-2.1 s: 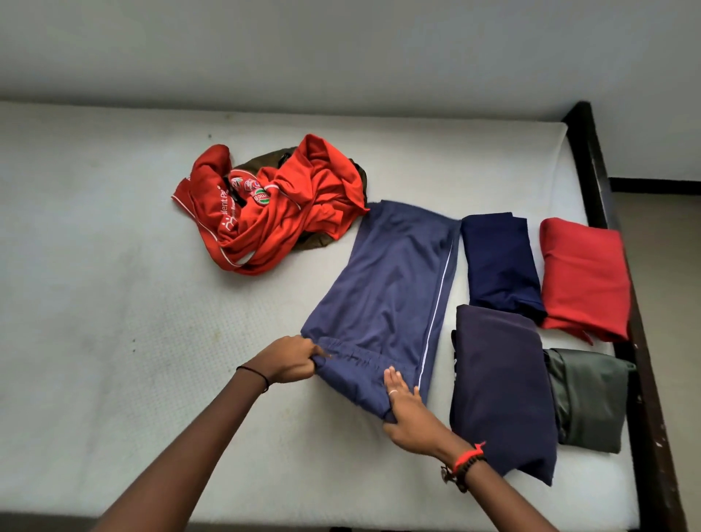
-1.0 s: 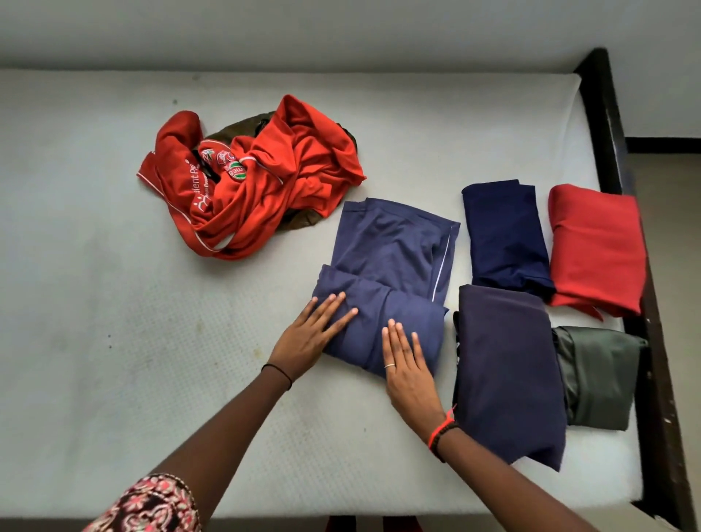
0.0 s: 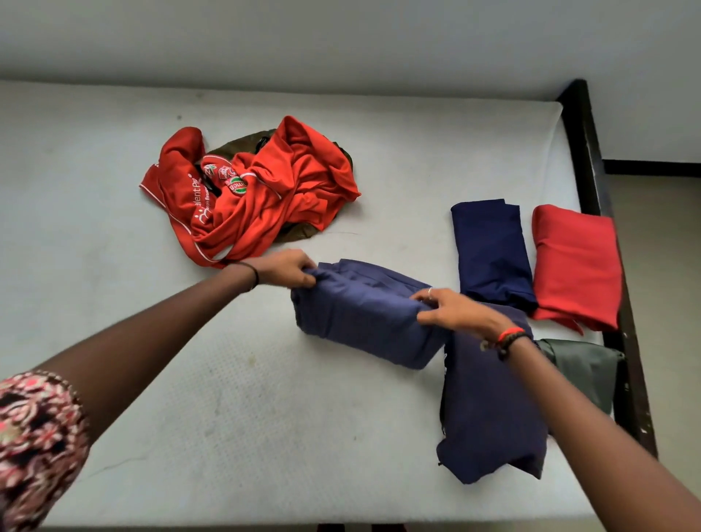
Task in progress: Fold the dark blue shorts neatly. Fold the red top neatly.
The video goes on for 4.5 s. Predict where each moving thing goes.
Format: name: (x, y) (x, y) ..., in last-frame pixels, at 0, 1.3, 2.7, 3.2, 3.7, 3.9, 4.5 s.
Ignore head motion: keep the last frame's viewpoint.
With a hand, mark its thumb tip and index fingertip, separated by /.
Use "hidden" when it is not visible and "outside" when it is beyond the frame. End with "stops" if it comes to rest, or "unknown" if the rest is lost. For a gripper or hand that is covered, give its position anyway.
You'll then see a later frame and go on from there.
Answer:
blue shorts with white piping: (370, 313) (375, 289) (418, 243) (411, 236) stops
red polo shirt: (250, 195) (250, 195) (250, 195) (250, 195) (252, 191) (254, 203) (227, 138)
left hand: (311, 283)/(302, 288) (362, 288)/(348, 286) (394, 278)/(377, 270) (294, 221)/(291, 224) (257, 230)/(258, 220) (260, 243)/(266, 234) outside
right hand: (420, 318)/(405, 307) (382, 281)/(394, 291) (424, 273)/(443, 274) (411, 226)/(412, 196) (303, 224)/(274, 182) (299, 229)/(286, 220) outside

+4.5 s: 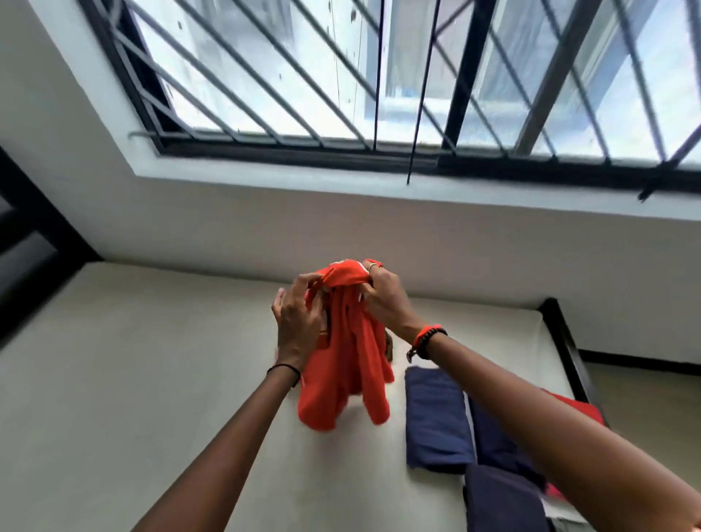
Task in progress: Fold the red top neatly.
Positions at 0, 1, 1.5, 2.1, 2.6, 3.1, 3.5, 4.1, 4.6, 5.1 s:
red polo shirt: (345, 340) (536, 237) (588, 230) (638, 261) (650, 264) (666, 277) (656, 272) (580, 277) (639, 267) (687, 280)
left hand: (325, 289)/(322, 278) outside outside outside outside outside outside outside outside outside
right hand: (358, 278)/(357, 282) outside outside outside outside outside outside (605, 224)/(665, 159) outside outside

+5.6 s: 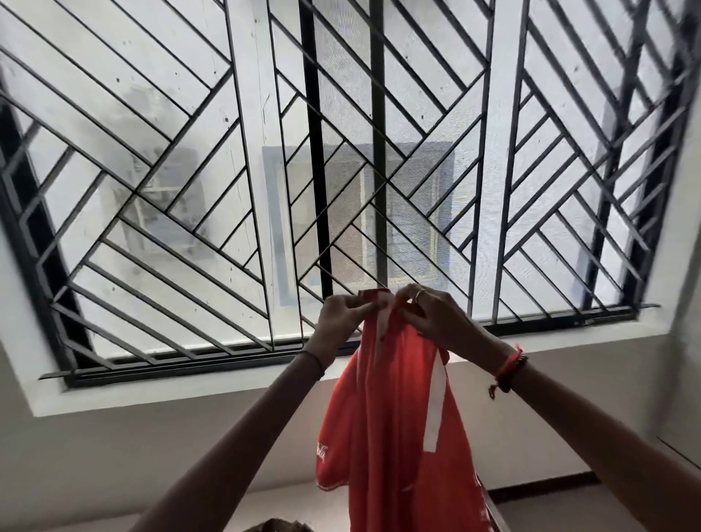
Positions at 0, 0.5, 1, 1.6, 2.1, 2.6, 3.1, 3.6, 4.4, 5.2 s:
red polo shirt: (396, 428) (394, 423) (380, 428) (376, 435) (376, 434) (374, 429) (368, 426) (361, 433) (394, 439) (389, 438)
left hand: (380, 304)/(379, 308) (380, 313)/(383, 310) (371, 311)/(372, 298) (384, 322)/(375, 298) (377, 317)/(373, 299) (374, 315)/(371, 303) (373, 307)/(370, 296) (351, 317)/(351, 307) (375, 350)/(379, 341) (390, 354)/(384, 360)
right hand: (400, 308)/(397, 303) (390, 311)/(388, 308) (388, 313)/(382, 304) (388, 318)/(383, 306) (380, 318)/(375, 308) (379, 321)/(374, 316) (378, 311)/(371, 309) (378, 310)/(374, 299) (387, 307)/(383, 296) (385, 307)/(380, 296)

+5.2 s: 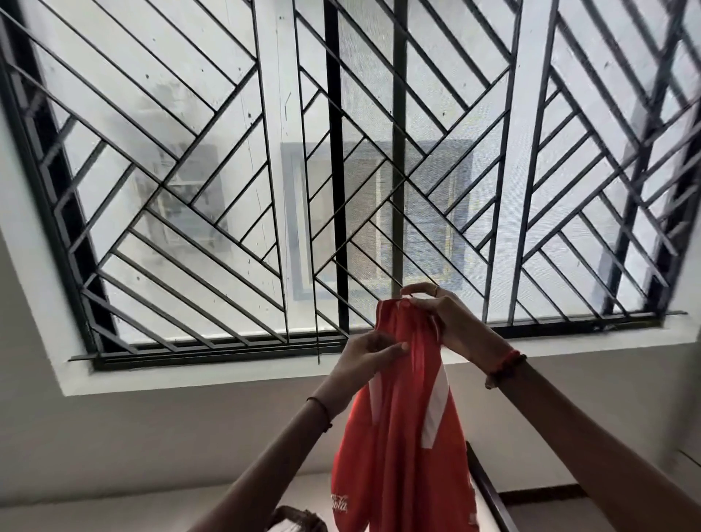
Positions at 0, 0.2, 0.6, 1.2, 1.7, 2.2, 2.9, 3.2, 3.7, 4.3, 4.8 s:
red polo shirt: (405, 430) (405, 430) (408, 437) (395, 457) (385, 453) (380, 453) (373, 447) (372, 440) (379, 439) (379, 445) (407, 443)
left hand: (409, 348)/(402, 354) (405, 351)/(398, 355) (403, 354)/(404, 356) (393, 344)/(398, 343) (381, 350)/(389, 346) (379, 347)/(384, 344) (373, 337)/(370, 338) (375, 334)/(371, 335) (375, 341)/(366, 331) (354, 345)/(362, 334) (364, 370)/(369, 370)
right hand: (404, 302)/(400, 291) (403, 301)/(396, 292) (406, 311)/(401, 304) (392, 344)/(402, 348) (387, 348)/(390, 353) (379, 348)/(381, 348) (377, 337)/(379, 341) (375, 332)/(379, 336) (381, 333)/(380, 334) (390, 342)/(391, 343) (416, 325)/(418, 326)

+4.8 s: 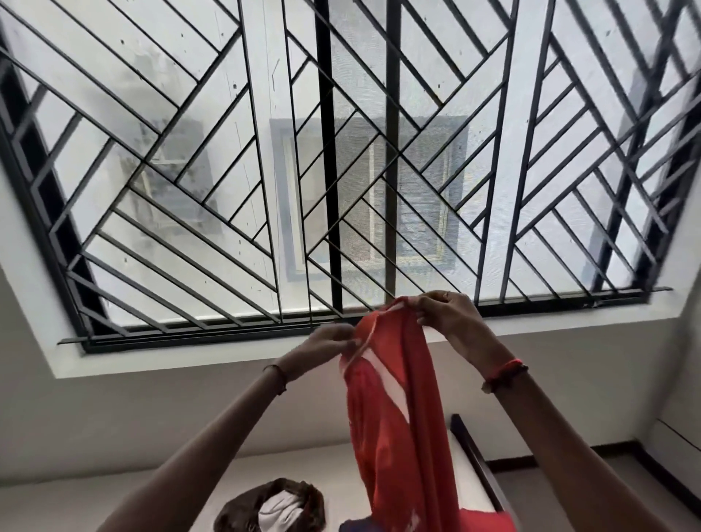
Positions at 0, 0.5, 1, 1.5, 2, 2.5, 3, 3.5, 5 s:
red polo shirt: (400, 417) (368, 423) (375, 449) (392, 432) (358, 406) (378, 410) (394, 391) (371, 395) (380, 407)
left hand: (356, 347)/(362, 347) (398, 283)/(394, 290) (386, 286)/(370, 297) (356, 308)/(368, 303) (347, 277)/(364, 271) (300, 298)/(317, 286) (326, 296)/(337, 313) (323, 262)/(316, 264) (383, 272)/(370, 277)
right hand: (409, 301)/(411, 303) (397, 316)/(395, 300) (377, 332)/(370, 332) (390, 319)/(384, 318) (422, 383)/(415, 378) (427, 307)/(423, 289) (428, 254)/(426, 233) (412, 266)/(420, 255) (373, 259)/(372, 261)

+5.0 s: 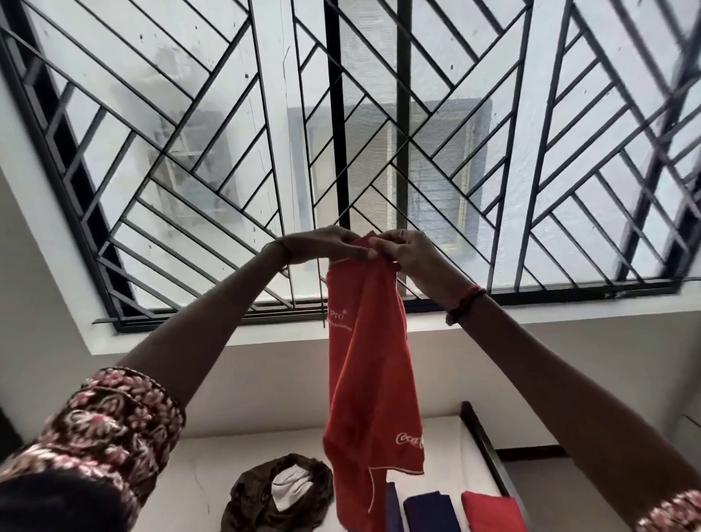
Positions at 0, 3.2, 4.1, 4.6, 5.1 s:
red polo shirt: (372, 384) (309, 365) (275, 373) (296, 418) outside
left hand: (377, 256)/(367, 261) (225, 250)/(220, 268) (222, 297)/(224, 298) (205, 424)/(211, 414) outside
right hand: (369, 243)/(367, 245) (418, 310)/(408, 290) (375, 341)/(372, 334) (390, 411)/(385, 406) outside

